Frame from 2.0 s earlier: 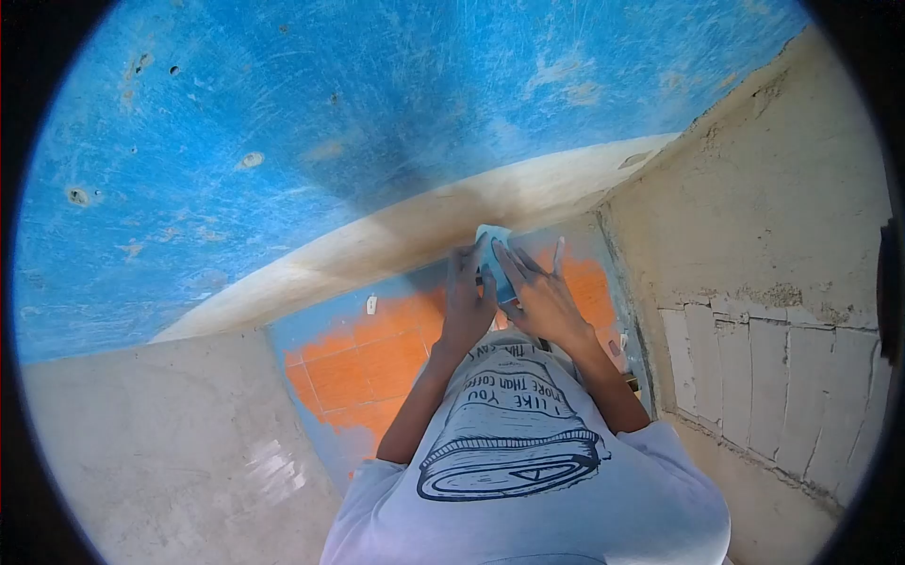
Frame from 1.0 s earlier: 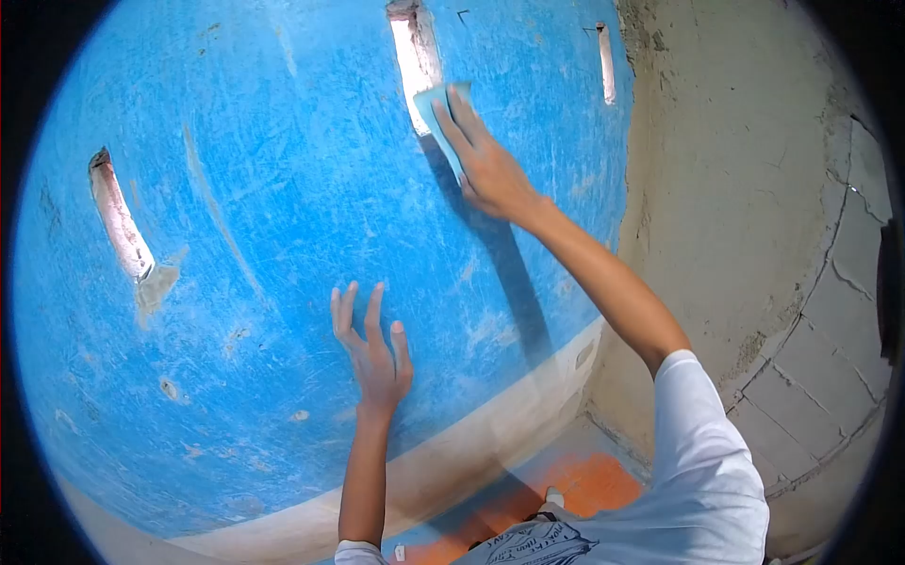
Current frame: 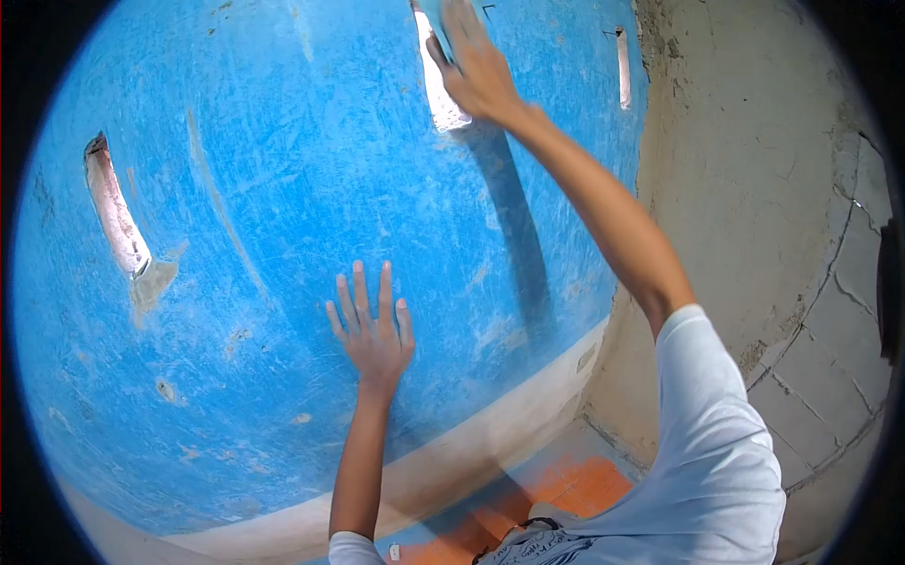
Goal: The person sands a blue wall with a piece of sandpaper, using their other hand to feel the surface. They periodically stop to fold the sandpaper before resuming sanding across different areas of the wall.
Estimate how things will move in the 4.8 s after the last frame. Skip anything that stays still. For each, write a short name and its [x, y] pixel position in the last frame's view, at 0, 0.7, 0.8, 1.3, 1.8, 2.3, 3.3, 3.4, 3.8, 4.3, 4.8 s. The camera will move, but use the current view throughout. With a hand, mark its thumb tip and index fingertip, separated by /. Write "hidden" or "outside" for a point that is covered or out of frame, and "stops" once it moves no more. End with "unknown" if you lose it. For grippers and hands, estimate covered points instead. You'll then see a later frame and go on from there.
light blue sandpaper sheet: [444, 28] [450, 23] [453, 53] [454, 2] [432, 4] outside [467, 35] [458, 5] [463, 20] [448, 0] outside
left hand: [398, 302]/[386, 268] [381, 183]/[369, 135] unknown
right hand: [425, 45]/outside [436, 58]/[462, 7] [447, 92]/[467, 38] [442, 52]/outside [431, 45]/outside [445, 8]/outside [448, 64]/[459, 15] [446, 44]/[452, 1] [447, 37]/[450, 3] outside outside

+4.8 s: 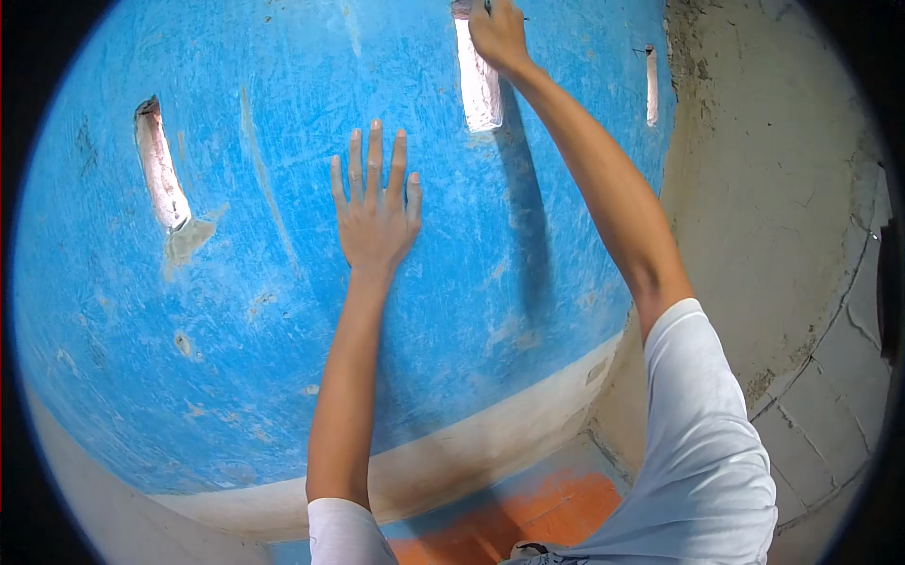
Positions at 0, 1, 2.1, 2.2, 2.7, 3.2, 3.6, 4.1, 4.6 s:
light blue sandpaper sheet: [486, 6] [483, 16] [504, 43] [494, 22] [486, 19] [492, 27] [494, 25] [502, 40] [499, 43]
right hand: outside [467, 12]/outside [491, 47]/[494, 20] outside outside [485, 13]/[484, 3] outside [493, 33]/[495, 13] [490, 60]/[495, 29]

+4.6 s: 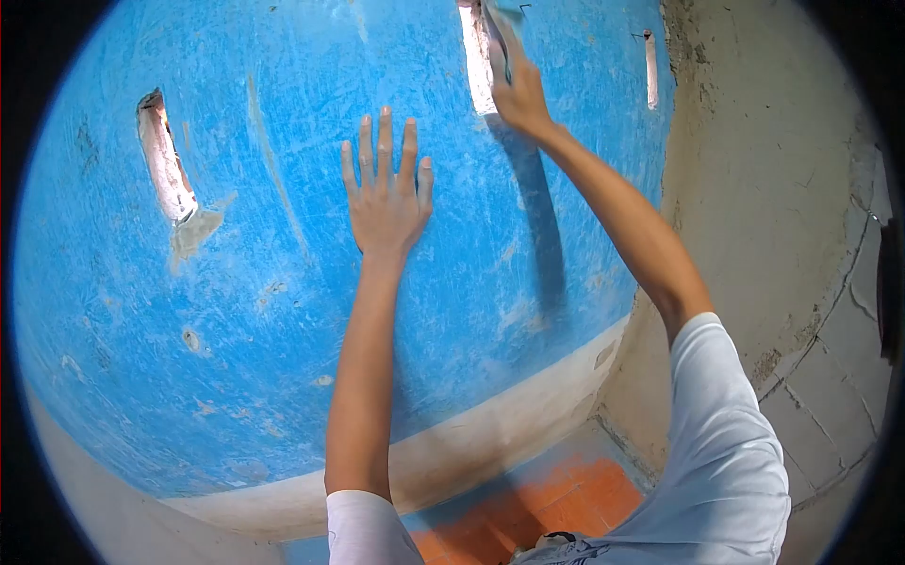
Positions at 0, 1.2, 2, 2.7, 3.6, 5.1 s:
light blue sandpaper sheet: [503, 28] [496, 27] [502, 42] [546, 36] [534, 43] [560, 29]
right hand: [495, 45]/[499, 14] [488, 28]/outside [494, 56]/[501, 20] [527, 50]/[534, 17] [536, 78]/[525, 29] [520, 42]/[543, 2]

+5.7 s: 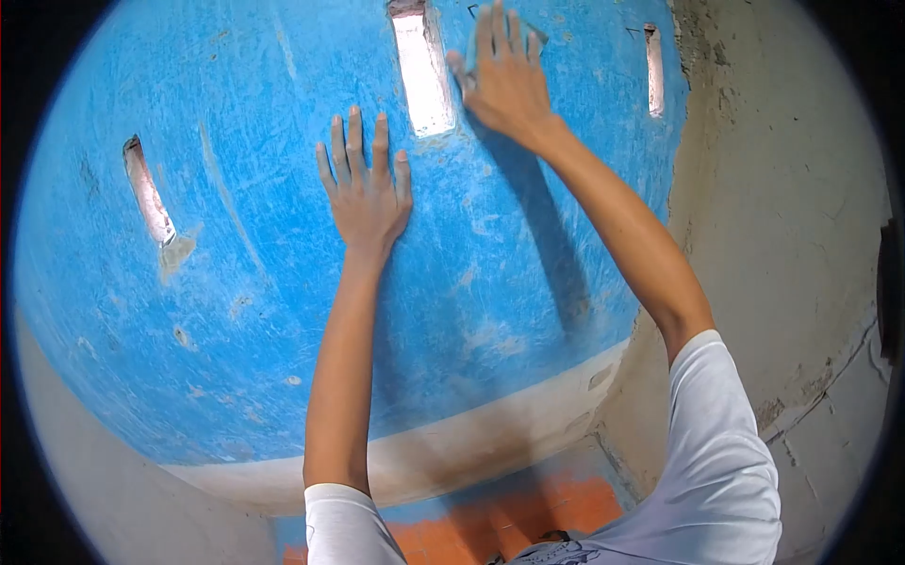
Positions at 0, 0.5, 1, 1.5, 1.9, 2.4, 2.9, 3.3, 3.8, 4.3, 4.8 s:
light blue sandpaper sheet: [509, 42] [484, 60] [467, 61] [511, 61] [475, 51] [490, 37] [492, 35] [472, 41] [522, 38] [489, 44] [524, 35]
left hand: [399, 154]/[382, 116] [391, 180]/[378, 131] unknown
right hand: [458, 52]/[494, 9] [441, 72]/[472, 27] [418, 77]/[446, 29] [466, 69]/[478, 26] [455, 75]/[461, 28] [464, 68]/[455, 20] [483, 77]/[454, 19] [469, 84]/[446, 31] [501, 72]/[493, 17] [466, 76]/[457, 21] [498, 70]/[492, 19]

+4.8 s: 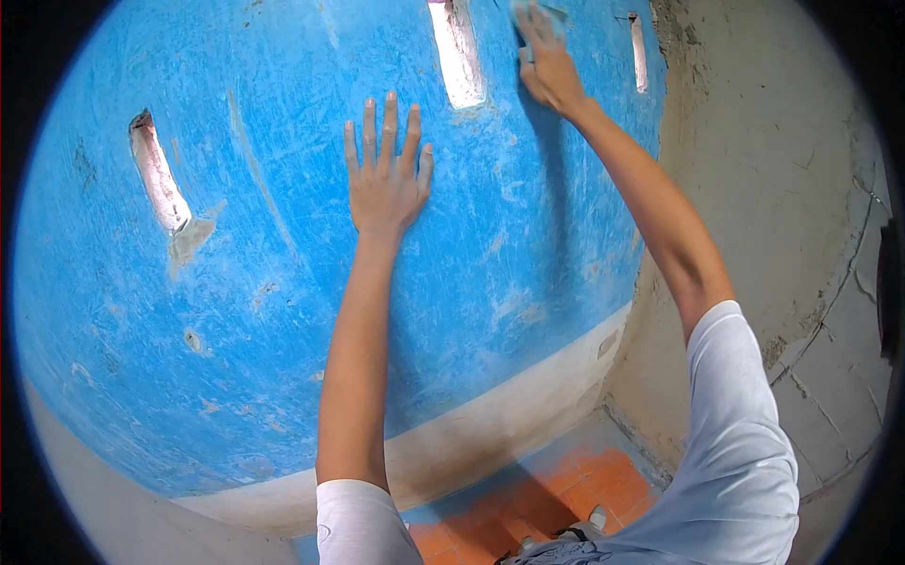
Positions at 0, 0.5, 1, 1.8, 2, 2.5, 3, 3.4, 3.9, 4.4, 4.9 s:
light blue sandpaper sheet: [543, 23] [539, 33] [524, 14] [543, 20] [539, 21] [538, 54] [550, 15] [530, 31] [543, 18] outside outside
right hand: [520, 52]/[515, 8] [503, 55]/[512, 15] [500, 31]/outside [503, 41]/outside [497, 43]/outside [506, 85]/[509, 37] [507, 33]/outside [497, 41]/[508, 2] [516, 28]/outside [518, 16]/outside [519, 21]/outside

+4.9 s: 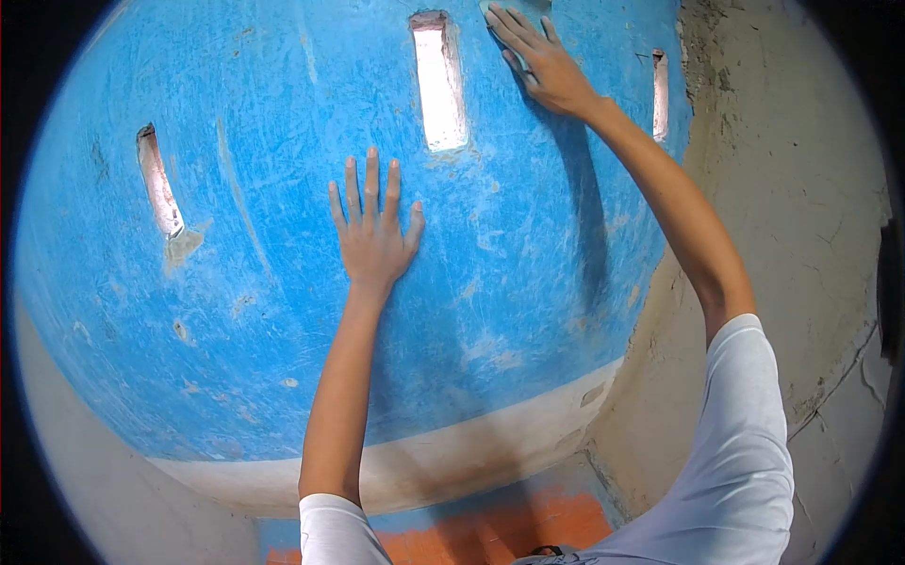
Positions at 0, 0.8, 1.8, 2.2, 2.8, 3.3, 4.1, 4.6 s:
light blue sandpaper sheet: [518, 20] [563, 24] [539, 31] [547, 14] [502, 15] [525, 41] [487, 434] [484, 535]
left hand: [413, 204]/[396, 161] [414, 202]/[398, 161] [414, 203]/[397, 161] [413, 204]/[396, 161] [413, 205]/[396, 161] [414, 205]/[397, 162] [476, 385]/[470, 355] [470, 511]/[473, 499]
right hand: [514, 55]/[490, 16] [542, 31]/outside [527, 56]/[507, 14] [546, 35]/outside [535, 39]/[491, 5] [503, 62]/[501, 20] [485, 414]/[483, 404] [509, 527]/[515, 508]

